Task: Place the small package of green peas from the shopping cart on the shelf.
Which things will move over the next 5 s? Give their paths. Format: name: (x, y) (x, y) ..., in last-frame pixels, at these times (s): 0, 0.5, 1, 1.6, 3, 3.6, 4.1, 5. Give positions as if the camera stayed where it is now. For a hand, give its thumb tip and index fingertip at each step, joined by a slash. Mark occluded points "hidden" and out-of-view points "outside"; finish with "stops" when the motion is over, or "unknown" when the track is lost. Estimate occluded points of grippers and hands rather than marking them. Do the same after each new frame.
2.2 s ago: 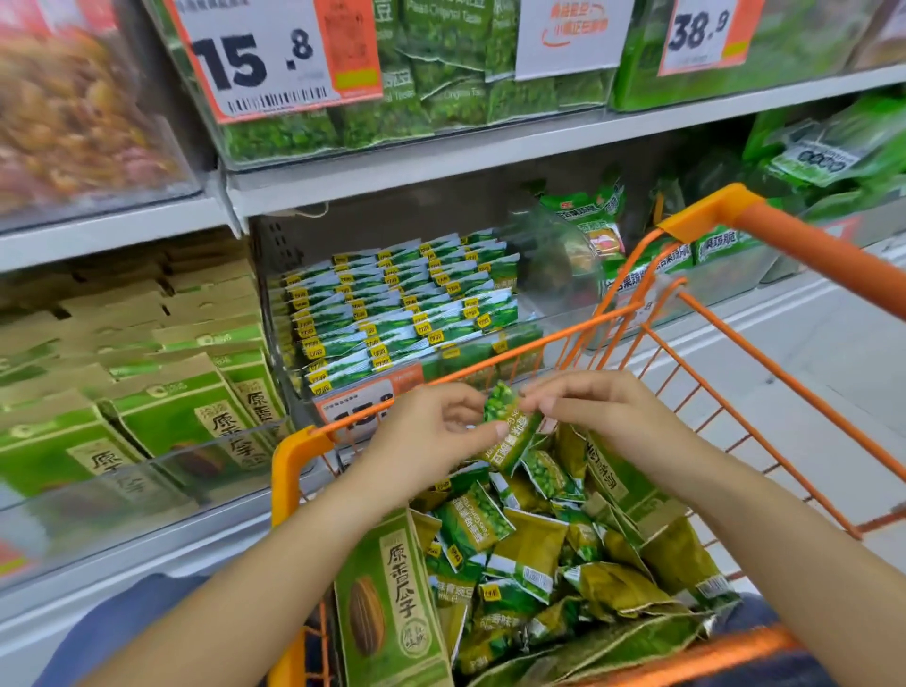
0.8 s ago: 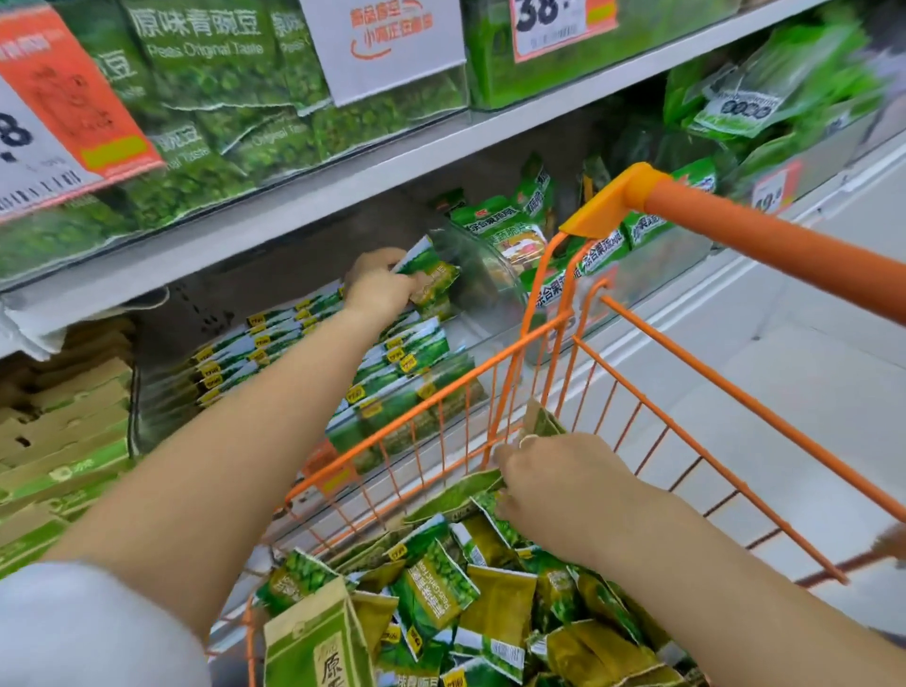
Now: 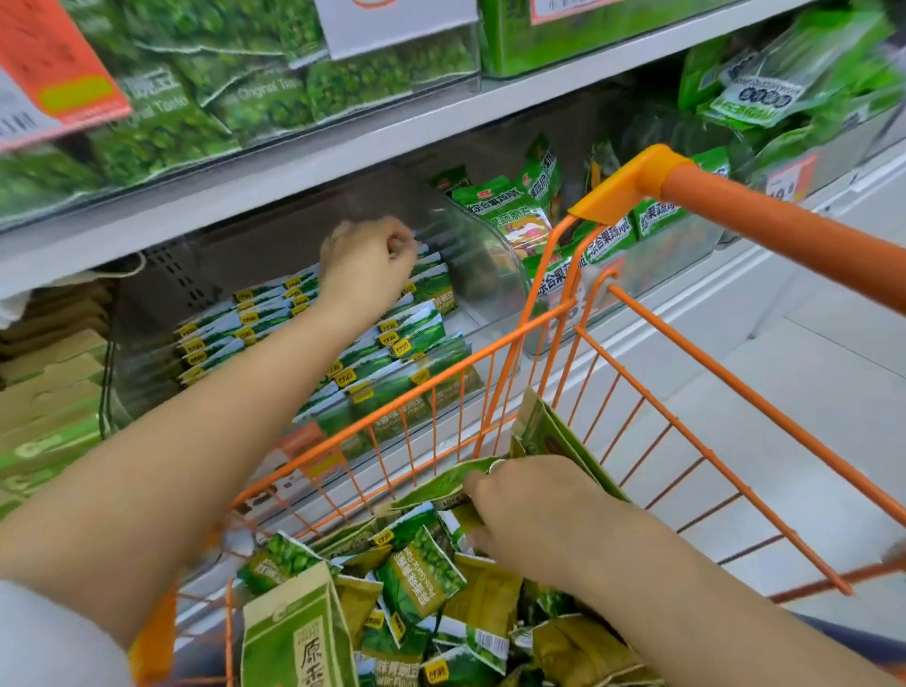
small green pea packet: hidden hidden (456, 555) (413, 482) (422, 263) (436, 279) hidden hidden
small green pea packet: (478, 609) (478, 609) (478, 609) (478, 609) (478, 609) (478, 609) (478, 609) (425, 524)
left hand: (409, 236)/(412, 237) (439, 550)/(445, 519) (414, 494)/(424, 517) (382, 453)/(380, 454) (419, 261)/(408, 252) (427, 271)/(436, 273) (400, 581)/(410, 566) (386, 571)/(431, 464)
right hand: (469, 515)/(472, 486) outside/(551, 628) (441, 552)/(431, 486) (424, 483)/(424, 457) (470, 444)/(465, 342) (460, 442)/(461, 344) (439, 522)/(448, 502) (437, 502)/(394, 464)

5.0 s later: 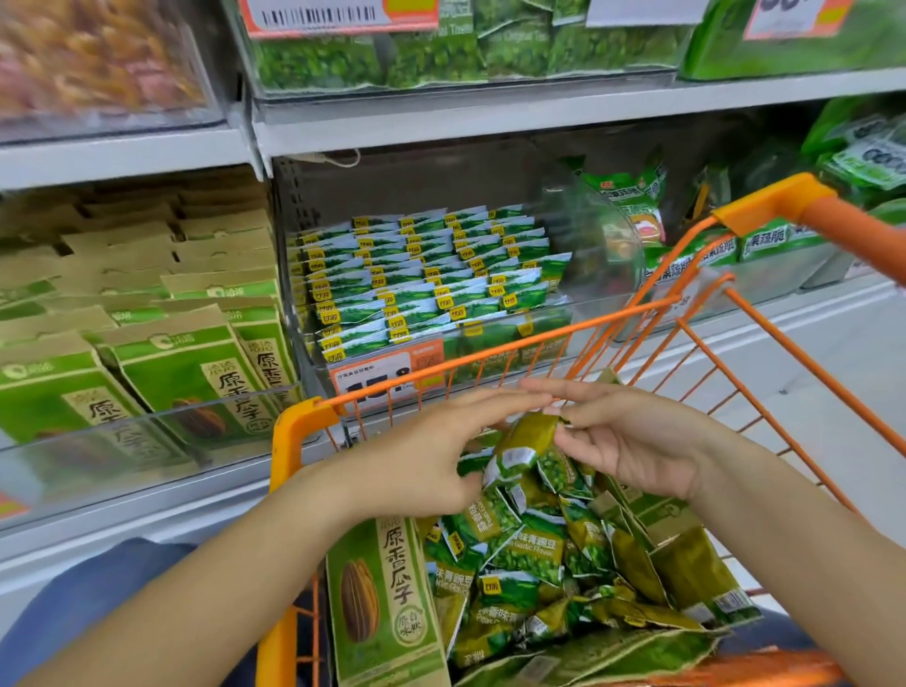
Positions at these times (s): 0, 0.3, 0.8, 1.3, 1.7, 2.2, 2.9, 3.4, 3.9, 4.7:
small green pea packet: (521, 446) (514, 418) (516, 398) (510, 393) (507, 378) (508, 268) (562, 262) (564, 285) (557, 280) (544, 270)
left hand: (488, 472)/(556, 391) (537, 468)/(553, 366) (508, 400)/(520, 388) (515, 414)/(493, 395) (511, 416)/(491, 378) (506, 278)/(502, 272) (550, 263)/(533, 257) (567, 297)/(572, 271) (558, 285)/(536, 270) (588, 249)/(583, 250)
right hand: (546, 426)/(509, 388) (555, 404)/(529, 376) (533, 380)/(519, 388) (547, 372)/(548, 376) (523, 387)/(525, 380) (546, 372)/(562, 294) (547, 388)/(574, 300) (545, 388)/(570, 301) (542, 392)/(570, 302) (579, 362)/(578, 347)

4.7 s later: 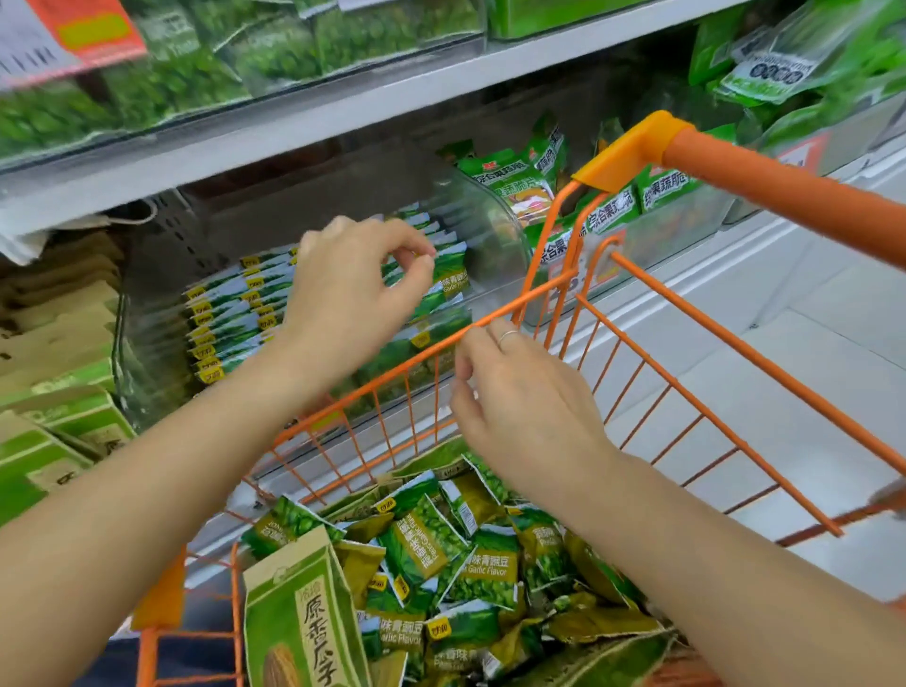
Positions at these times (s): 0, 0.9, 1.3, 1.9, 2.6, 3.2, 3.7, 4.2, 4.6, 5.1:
small green pea packet: hidden (425, 516) (368, 432) (371, 315) (460, 276) (456, 281) (456, 281) hidden hidden hidden
small green pea packet: hidden hidden hidden hidden hidden hidden (465, 471) (400, 372) (401, 370) (464, 259)
left hand: (433, 250)/(437, 250) (431, 507)/(440, 452) (390, 439)/(400, 410) (388, 325)/(383, 303) (454, 272)/(440, 271) (444, 418)/(441, 435) (450, 486)/(460, 442) (396, 367)/(370, 390) (419, 387)/(413, 371) (472, 265)/(444, 245)
right hand: (452, 373)/(452, 356) (433, 511)/(445, 475) (408, 461)/(419, 447) (438, 344)/(443, 294) (477, 381)/(471, 289) (529, 476)/(547, 466) (487, 491)/(522, 513) (425, 379)/(442, 376) (418, 377)/(431, 367) (493, 393)/(484, 295)

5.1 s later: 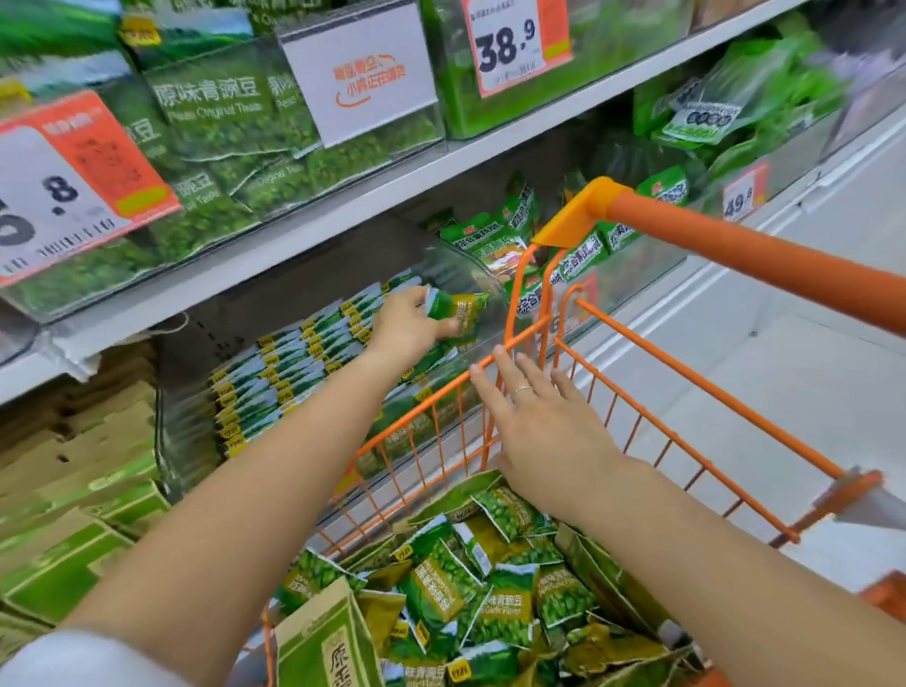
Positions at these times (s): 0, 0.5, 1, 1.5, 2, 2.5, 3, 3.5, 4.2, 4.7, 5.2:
small green pea packet: (456, 314) (459, 335) (459, 330) (455, 328) (441, 344) (441, 344) hidden hidden hidden hidden hidden
small green pea packet: hidden hidden hidden hidden hidden (438, 572) (382, 491) (447, 307) (452, 318) (454, 331) (458, 338)
left hand: (463, 321)/(436, 305) (466, 338)/(442, 336) (463, 337)/(438, 337) (455, 304)/(437, 304) (459, 578)/(461, 550) (453, 590)/(453, 553) (401, 497)/(384, 479) (450, 307)/(425, 318) (461, 310)/(442, 309) (464, 328)/(442, 316) (447, 332)/(442, 332)
right hand: (494, 436)/(474, 348) (489, 465)/(466, 400) (482, 497)/(464, 428) (502, 495)/(492, 460) outside/(605, 633) (416, 532)/(437, 542) (397, 490)/(402, 470) (486, 469)/(479, 400) (483, 512)/(482, 446) (483, 520)/(476, 447) (481, 526)/(471, 450)

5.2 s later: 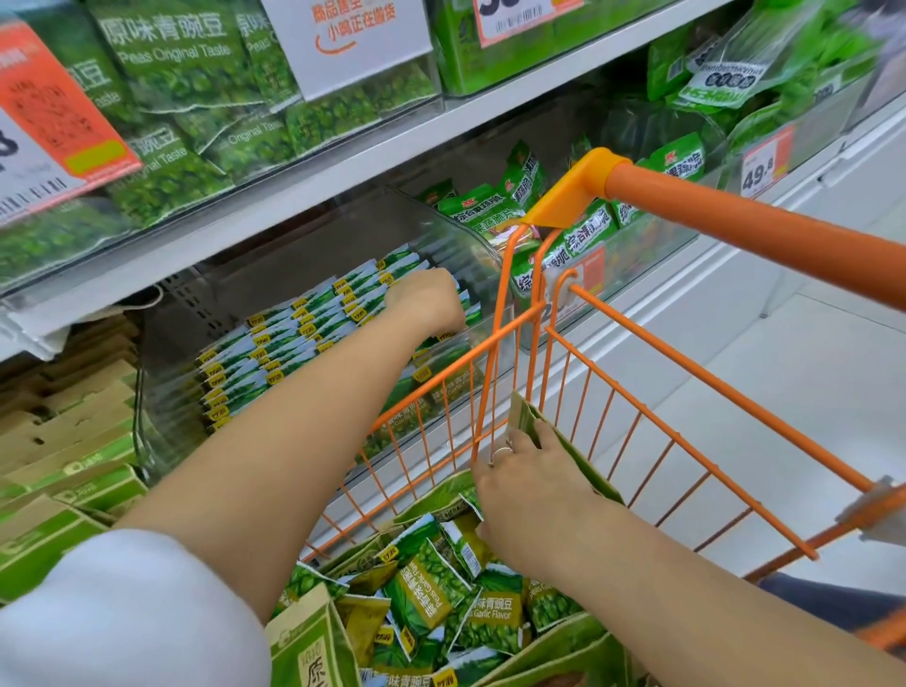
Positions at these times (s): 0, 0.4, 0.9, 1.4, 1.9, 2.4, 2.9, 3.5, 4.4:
green and tan sunflower seed bag: (563, 660) (563, 660) (563, 660) (552, 665) (359, 527) outside outside outside outside
left hand: (444, 312)/(439, 311) (447, 377)/(449, 396) (417, 650)/(407, 659) (411, 559)/(420, 546) (249, 565)/(276, 501) outside outside outside outside
right hand: (478, 514)/(468, 435) (552, 618)/(533, 584) outside (463, 631)/(480, 641) (332, 432)/(318, 464) outside (67, 592)/(50, 478) (104, 573)/(53, 478) (117, 571)/(55, 479)

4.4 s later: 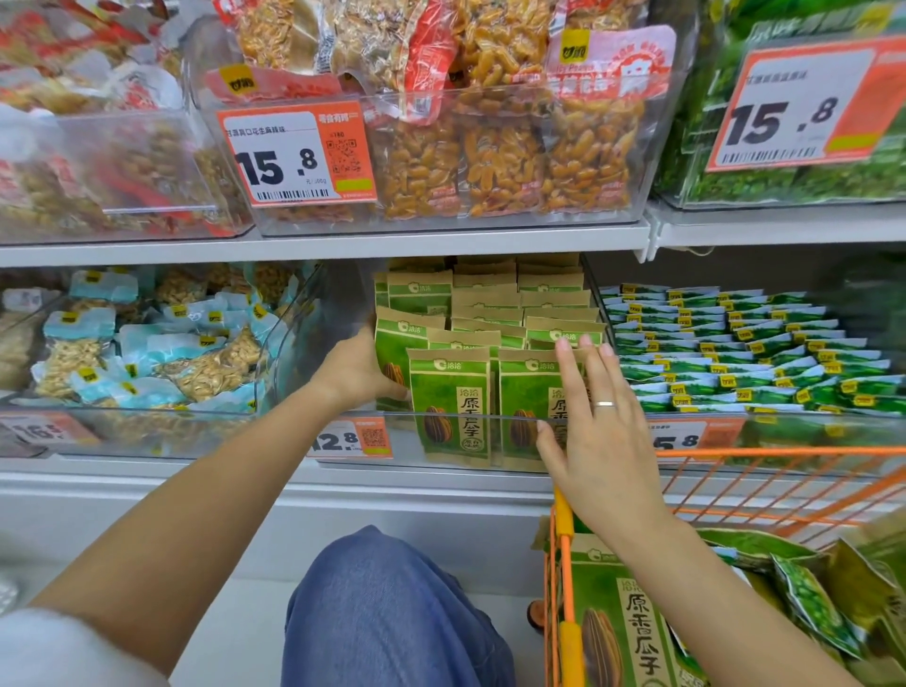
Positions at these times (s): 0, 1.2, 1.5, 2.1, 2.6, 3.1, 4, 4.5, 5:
green and tan sunflower seed bag: (408, 360) (437, 353) stops
small green pea packet: (707, 616) (707, 616) (707, 616) (758, 566) (796, 373) (904, 390) (882, 407) (879, 411) outside
left hand: (416, 394)/(397, 326) (445, 347)/(461, 320) (734, 563)/(734, 540) (729, 488)/(718, 480) (795, 368)/(793, 375) outside/(872, 380) (866, 404)/(838, 399) (854, 405)/(845, 409) (840, 428)/(857, 434)
right hand: (544, 421)/(570, 340) (716, 478)/(694, 443) (739, 663)/(749, 617) (768, 558)/(780, 515) (837, 448)/(862, 386) (833, 470)/(866, 389) (831, 467)/(868, 386) (831, 468)/(868, 386) (840, 450)/(827, 445)

